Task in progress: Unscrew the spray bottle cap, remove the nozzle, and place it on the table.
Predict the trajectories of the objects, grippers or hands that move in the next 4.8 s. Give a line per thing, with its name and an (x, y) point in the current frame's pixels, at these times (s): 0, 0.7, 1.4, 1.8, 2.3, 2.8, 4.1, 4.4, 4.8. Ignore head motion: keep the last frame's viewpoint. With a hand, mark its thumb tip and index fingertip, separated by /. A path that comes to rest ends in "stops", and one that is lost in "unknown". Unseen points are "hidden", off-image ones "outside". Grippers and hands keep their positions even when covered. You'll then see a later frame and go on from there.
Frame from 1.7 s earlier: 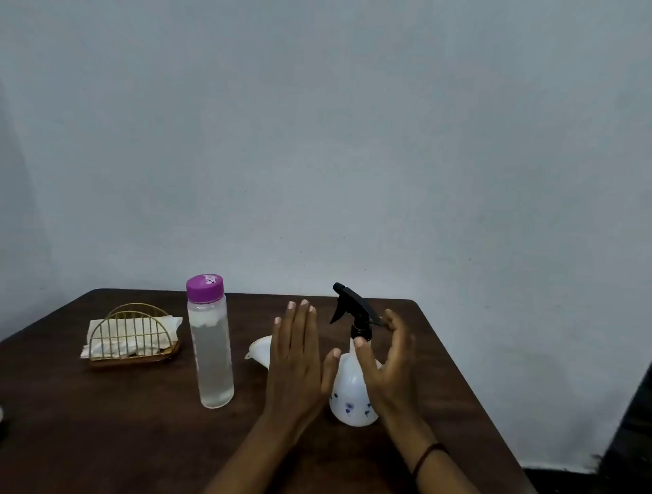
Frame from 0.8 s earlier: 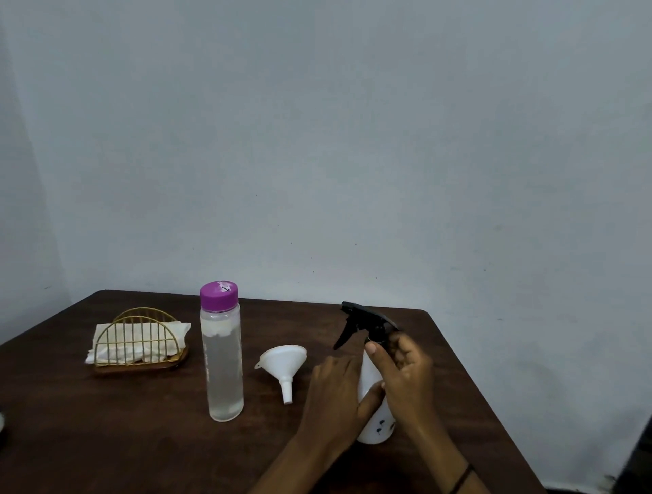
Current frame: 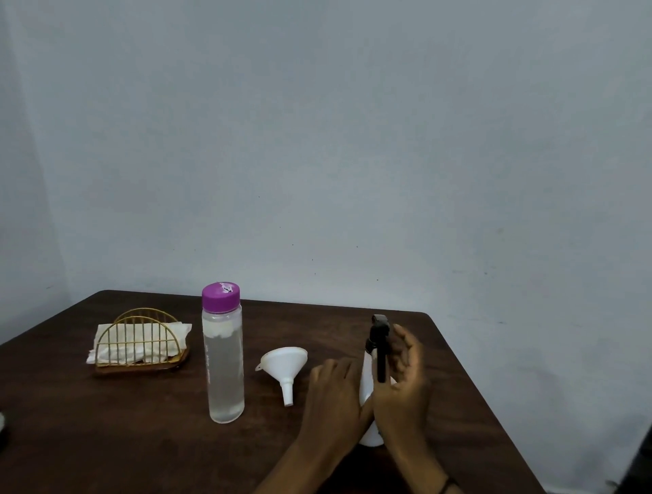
black spray nozzle with tube: (379, 334) (384, 332) (382, 332) (380, 330) (387, 331) (380, 332) (463, 229) (434, 297) (423, 387)
left hand: (383, 383)/(373, 382) (386, 393)/(374, 388) (381, 389)/(373, 375) (381, 388)/(368, 384) (383, 388)/(371, 378) (380, 389)/(370, 379) (381, 385)/(360, 379) stops
right hand: (372, 354)/(384, 330) (372, 346)/(374, 337) (359, 346)/(373, 336) (375, 343)/(373, 330) (373, 343)/(381, 325) (370, 341)/(380, 322) (455, 239)/(470, 233) (428, 301)/(441, 302) (419, 389)/(449, 392)

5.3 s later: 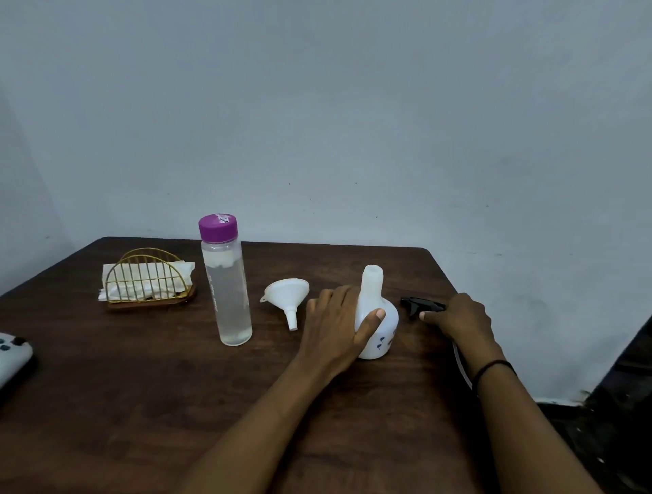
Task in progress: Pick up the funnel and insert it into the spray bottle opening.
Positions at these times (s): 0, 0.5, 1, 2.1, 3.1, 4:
white plastic funnel: (287, 296) (287, 296) (292, 289) (296, 266) (344, 219) (378, 236)
left hand: (377, 308)/(359, 297) (333, 288)/(321, 278) (287, 282)/(269, 266) (281, 278)/(279, 261) (324, 254)/(312, 213) (345, 267)/(340, 225)
right hand: (419, 315)/(445, 316) (407, 256)/(412, 256) (294, 280)/(297, 271) (292, 276)/(305, 256) (327, 224)/(368, 198) (388, 237)/(403, 218)

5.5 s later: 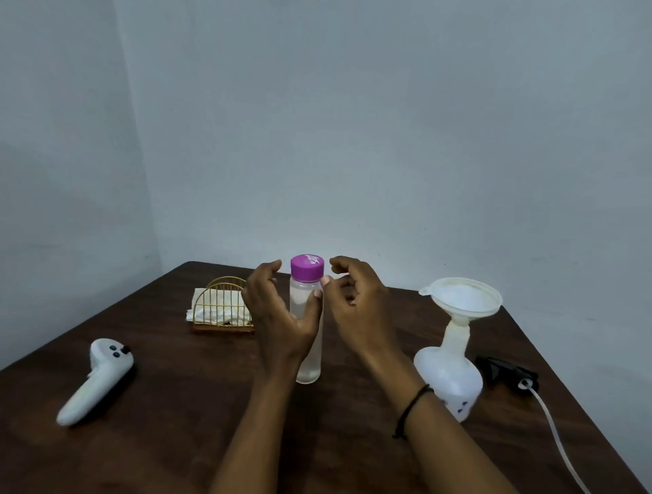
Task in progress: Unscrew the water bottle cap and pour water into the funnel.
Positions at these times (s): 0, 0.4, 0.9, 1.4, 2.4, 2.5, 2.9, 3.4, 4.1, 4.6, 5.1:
clear water bottle: (307, 328) (309, 328) (333, 337) (334, 339) (336, 338) (334, 338) (335, 338) (335, 338) (335, 337) stops
purple bottle cap: (307, 267) (309, 268) (334, 276) (338, 278) (341, 276) (338, 275) (340, 276) (338, 275) (339, 273) (339, 270) (356, 258)
left hand: (317, 287)/(279, 264) (329, 297)/(299, 276) (349, 306)/(323, 277) (351, 312)/(333, 277) (353, 314)/(333, 280) (355, 310)/(330, 278) (354, 309)/(332, 275) (351, 310)/(332, 277) (352, 309)/(332, 275) (352, 309)/(336, 279) (357, 306)/(333, 278)
right hand: (325, 277)/(329, 259) (314, 279)/(321, 255) (313, 277)/(344, 263) (329, 283)/(337, 261) (325, 280)/(345, 252) (327, 278)/(351, 243) (317, 276)/(348, 244) (328, 279)/(344, 246) (326, 277)/(352, 248) (329, 275)/(358, 252) (352, 262)/(370, 252)

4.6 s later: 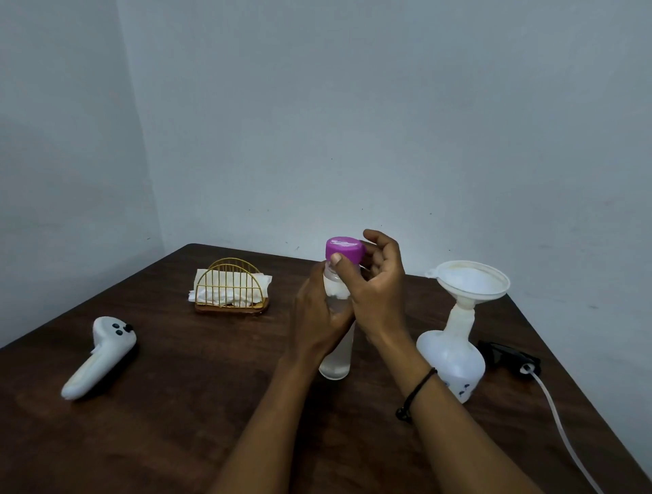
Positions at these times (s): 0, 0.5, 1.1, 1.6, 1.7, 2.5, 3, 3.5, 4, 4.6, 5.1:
clear water bottle: (338, 318) (337, 314) (315, 310) (317, 310) (318, 309) (327, 314) (398, 332) (536, 333) (570, 345) (614, 351) (619, 343)
purple bottle cap: (344, 251) (362, 238) (359, 266) (343, 328) (342, 332) (352, 340) (364, 349) stops
left hand: (357, 291)/(340, 261) (362, 288)/(338, 259) (336, 278)/(314, 261) (341, 280)/(316, 262) (340, 280)/(314, 262) (337, 276)/(332, 265) (363, 264)/(382, 290) (416, 257)/(418, 289) (433, 263)/(437, 292) (434, 266)/(439, 289) (434, 268)/(440, 290)
right hand: (334, 256)/(363, 233) (358, 243)/(376, 233) (348, 262)/(376, 249) (327, 332)/(338, 312) (329, 338)/(340, 331) (318, 307)/(332, 278) (377, 317)/(397, 285) (502, 304)/(523, 287) (530, 321)/(559, 314) (547, 321)/(559, 288) (551, 314)/(562, 276)

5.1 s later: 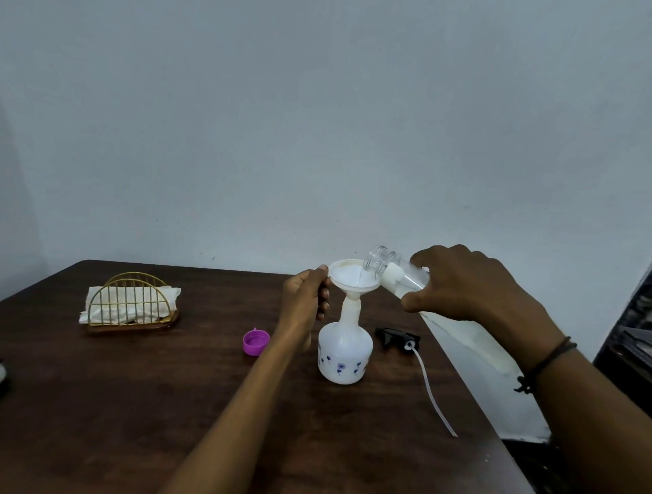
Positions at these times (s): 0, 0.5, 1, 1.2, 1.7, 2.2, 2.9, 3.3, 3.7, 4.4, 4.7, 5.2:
clear water bottle: (445, 313) (446, 312) (445, 310) (446, 309) (448, 310) (447, 309) (449, 310) (447, 308) (449, 307) (451, 305) (452, 302) (451, 299)
right hand: (403, 296)/(413, 267) (402, 297)/(413, 265) (400, 296)/(412, 264) (401, 295)/(411, 263) (402, 298)/(413, 264) (400, 296)/(412, 265) (401, 296)/(413, 264) (399, 296)/(414, 270) (401, 297)/(418, 272) stops

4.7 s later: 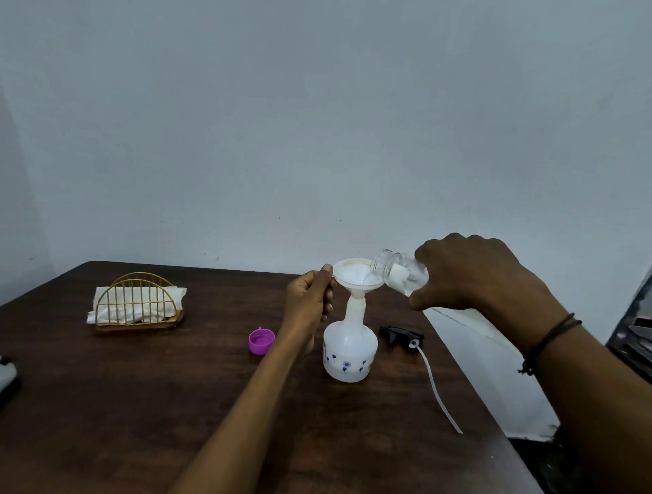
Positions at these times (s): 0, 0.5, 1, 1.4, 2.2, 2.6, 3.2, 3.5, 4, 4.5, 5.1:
clear water bottle: (457, 300) (457, 297) (458, 295) (457, 293) (457, 291) (457, 289) (458, 285) (457, 282) (460, 278) (454, 259) (442, 236)
right hand: (411, 294)/(432, 273) (409, 295)/(429, 270) (409, 293)/(428, 269) (411, 292)/(430, 269) (410, 292)/(426, 268) (409, 291)/(423, 268) (409, 287)/(421, 266) (410, 287)/(418, 265) (413, 285)/(415, 260) (420, 271)/(403, 249) (426, 267)/(410, 244)

